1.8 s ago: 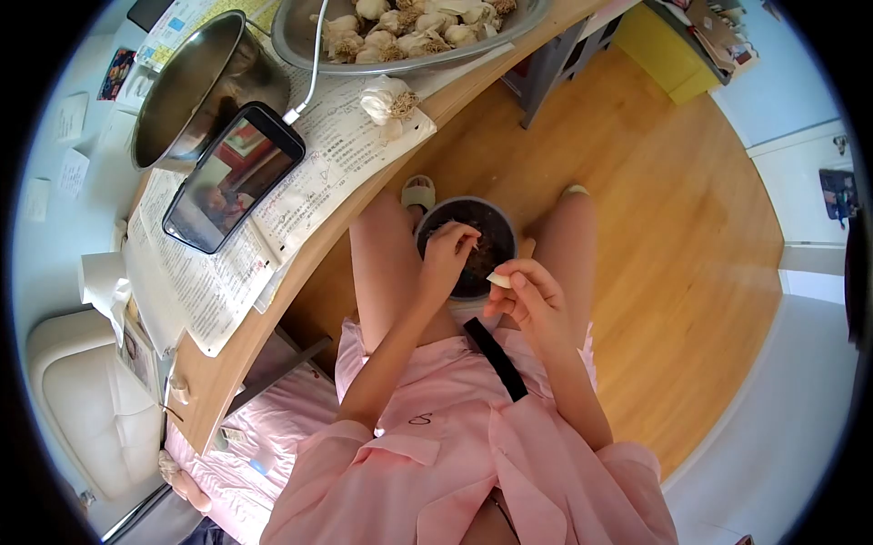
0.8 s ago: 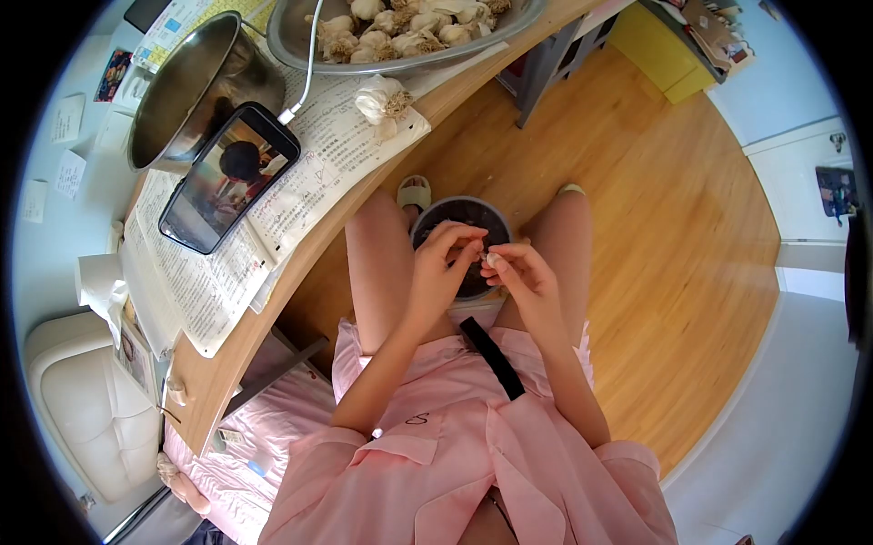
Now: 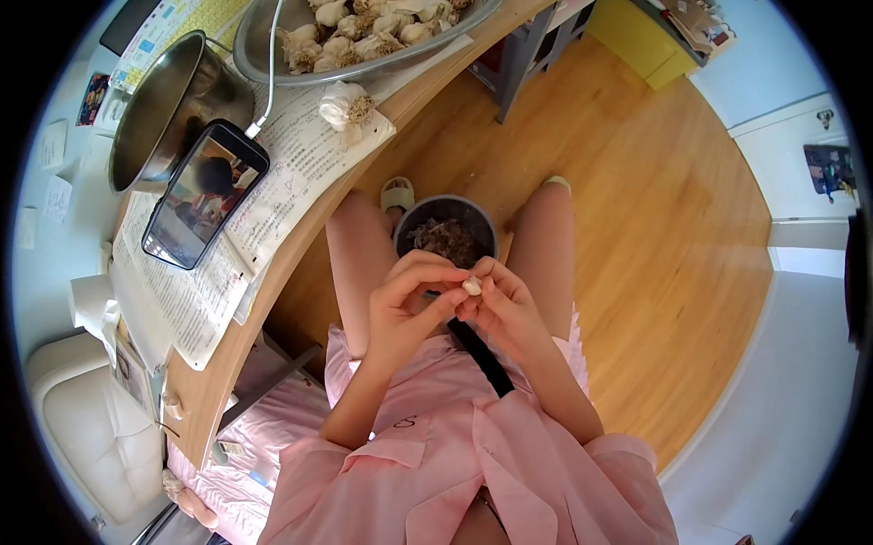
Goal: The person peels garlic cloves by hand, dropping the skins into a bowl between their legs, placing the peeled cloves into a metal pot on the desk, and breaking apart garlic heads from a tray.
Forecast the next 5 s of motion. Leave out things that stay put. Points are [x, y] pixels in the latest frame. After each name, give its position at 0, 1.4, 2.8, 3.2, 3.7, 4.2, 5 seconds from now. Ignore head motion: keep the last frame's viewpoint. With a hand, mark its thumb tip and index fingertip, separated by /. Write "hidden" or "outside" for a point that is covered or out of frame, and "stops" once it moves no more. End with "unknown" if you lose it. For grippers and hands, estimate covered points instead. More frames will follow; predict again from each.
pale garlic clove: [472, 286] [469, 303] [470, 318] stops
left hand: [460, 297]/[463, 273] [449, 311]/[448, 299] [452, 323]/[450, 316] [456, 325]/[452, 315] stops
right hand: [491, 280]/[473, 278] [467, 315]/[483, 299] [463, 336]/[480, 317] [461, 344]/[481, 322] [468, 338]/[485, 320] [471, 337]/[489, 316] [470, 330]/[485, 312]

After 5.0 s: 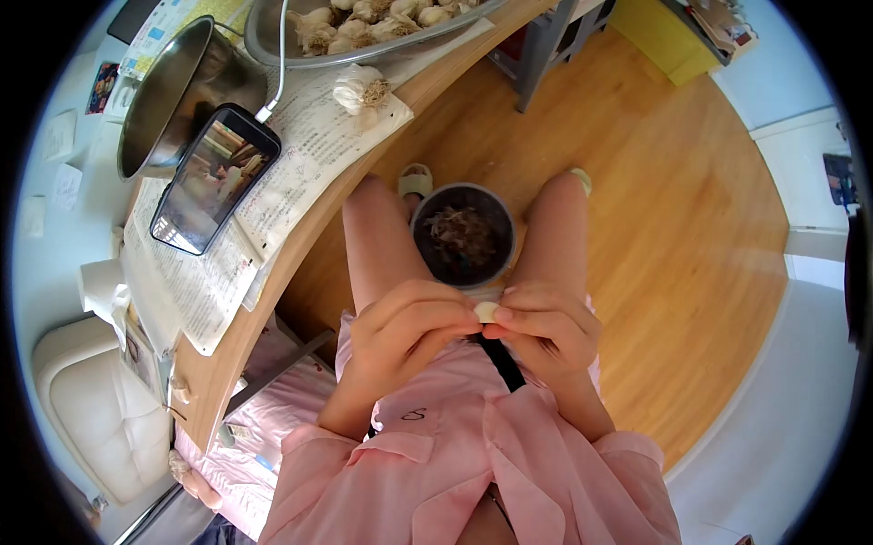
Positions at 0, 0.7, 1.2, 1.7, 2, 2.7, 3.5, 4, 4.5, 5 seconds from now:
pale garlic clove: [487, 312] [488, 305] [487, 305] [492, 298] [498, 293] [499, 286] [492, 262] [488, 263] [485, 262] [487, 291]
left hand: [469, 325]/[469, 310] [469, 315]/[468, 302] [468, 313]/[467, 303] [475, 308]/[472, 297] [477, 303]/[474, 292] [463, 289]/[467, 280] [464, 241]/[454, 237] [469, 242]/[454, 240] [471, 241]/[460, 247] [454, 305]/[446, 280]
right hand: [484, 326]/[501, 309] [485, 318]/[503, 304] [487, 316]/[502, 304] [492, 313]/[506, 297] [495, 307]/[511, 291] [495, 300]/[514, 288] [499, 271]/[495, 248] [495, 271]/[489, 251] [490, 272]/[486, 251] [488, 304]/[482, 274]

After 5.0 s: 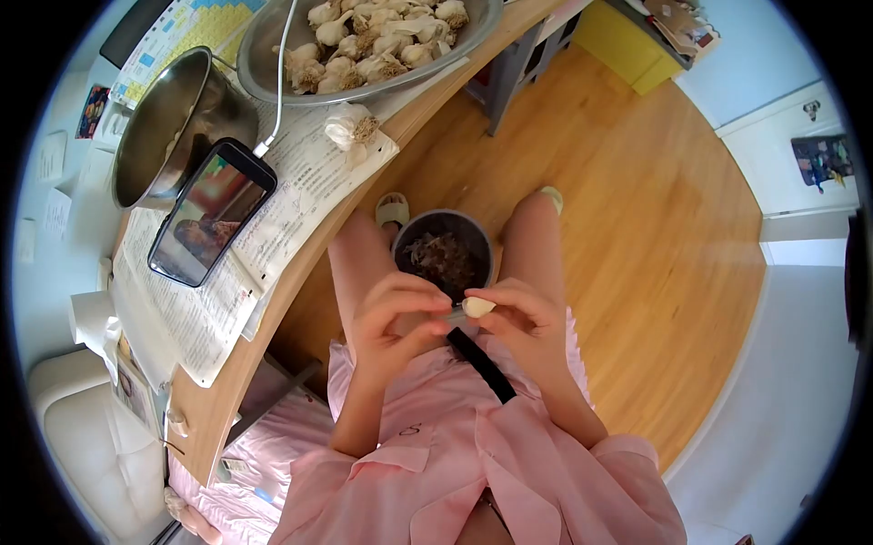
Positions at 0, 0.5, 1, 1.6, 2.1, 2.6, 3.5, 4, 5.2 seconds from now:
pale garlic clove: [477, 307] [474, 329] [467, 336] [463, 344] [460, 342] [461, 341] [470, 332] [475, 337] [479, 342]
left hand: [448, 322]/[440, 299] [454, 336]/[453, 326] [448, 345]/[441, 332] [444, 348]/[440, 337] [443, 347]/[436, 336] [443, 351]/[441, 339] [456, 350]/[444, 332] [459, 344]/[458, 330] [469, 358]/[461, 339]
right hand: [479, 319]/[472, 292] [474, 334]/[463, 314] [467, 343]/[461, 315] [462, 351]/[456, 323] [459, 348]/[453, 323] [461, 350]/[454, 324] [464, 357]/[467, 309] [462, 368]/[466, 310] [465, 355]/[485, 325]

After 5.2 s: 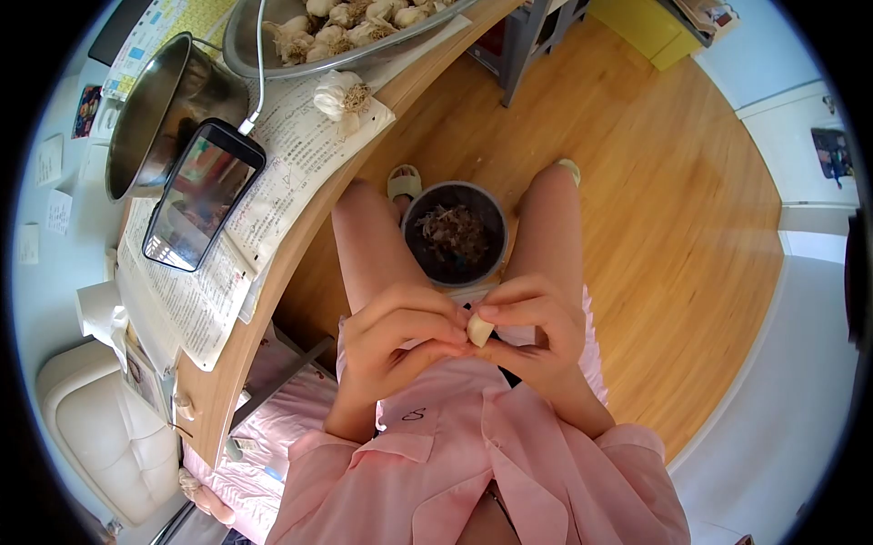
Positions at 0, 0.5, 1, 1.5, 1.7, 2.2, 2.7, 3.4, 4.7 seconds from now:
pale garlic clove: [479, 328] [473, 326] [471, 320] [476, 320] [477, 323] [480, 336] [488, 327] [489, 311] [100, 118]
left hand: [468, 346]/[459, 326] [466, 341]/[453, 320] [462, 330]/[455, 315] [448, 324]/[443, 313] [448, 326]/[443, 312] [462, 351]/[456, 320] [455, 334]/[453, 316] [437, 313]/[433, 297] [455, 199]/[453, 211]
right hand: [464, 342]/[485, 311] [469, 332]/[478, 310] [461, 324]/[475, 310] [457, 334]/[483, 304] [458, 338]/[481, 302] [456, 353]/[488, 312] [469, 363]/[484, 301] [490, 325]/[466, 287] [108, 117]/[102, 92]

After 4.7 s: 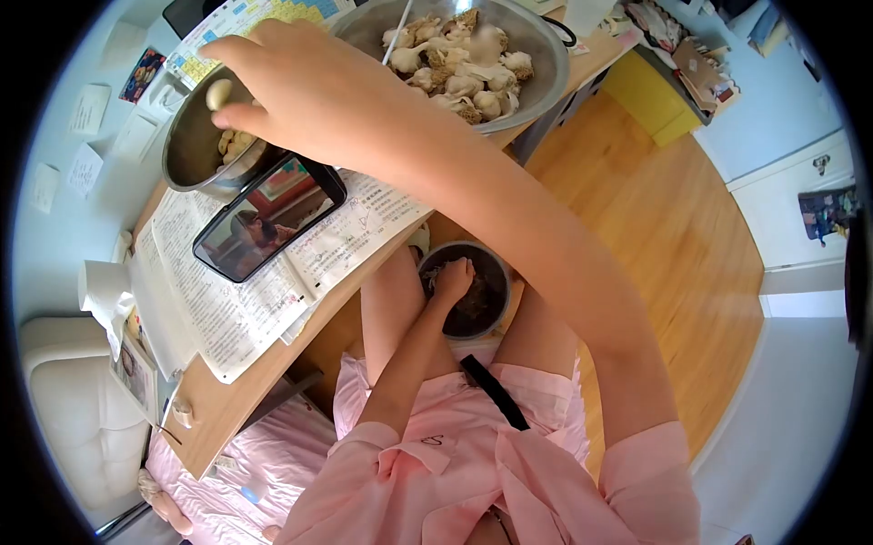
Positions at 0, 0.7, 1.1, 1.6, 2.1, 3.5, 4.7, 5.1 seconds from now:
white garlic head: hidden [417, 162] [473, 242] [491, 287] [488, 294] stops
left hand: [471, 259]/[466, 269] [481, 272]/[477, 271] [471, 263]/[474, 276] [481, 288]/[487, 283] [484, 289]/[488, 277] [484, 280]/[481, 280] [486, 286]/[480, 280] [487, 289]/[485, 282]
right hand: [230, 99]/[228, 67] [416, 184]/[447, 159] [483, 259]/[493, 238] [501, 304]/[500, 292] [495, 285]/[492, 280] [482, 279]/[483, 279] [490, 272]/[476, 271] [488, 278]/[474, 276]

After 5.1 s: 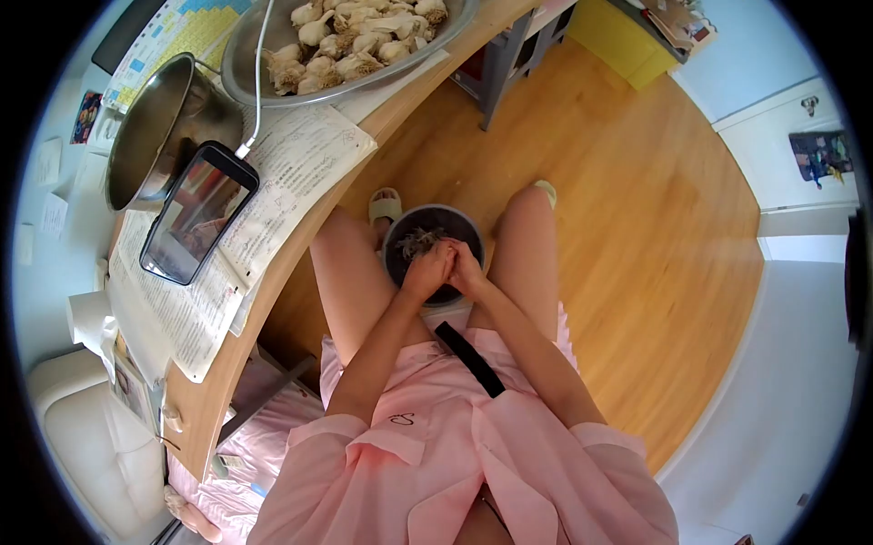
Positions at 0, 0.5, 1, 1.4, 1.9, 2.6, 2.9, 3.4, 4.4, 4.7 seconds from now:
left hand: [450, 250]/[449, 244] [442, 240]/[443, 238] [422, 230]/[434, 245] [422, 228]/[437, 234] [423, 235]/[429, 236] [426, 236]/[426, 235] [428, 232]/[430, 236] [434, 236]/[432, 238] [413, 227]/[424, 237] [417, 232]/[428, 236]

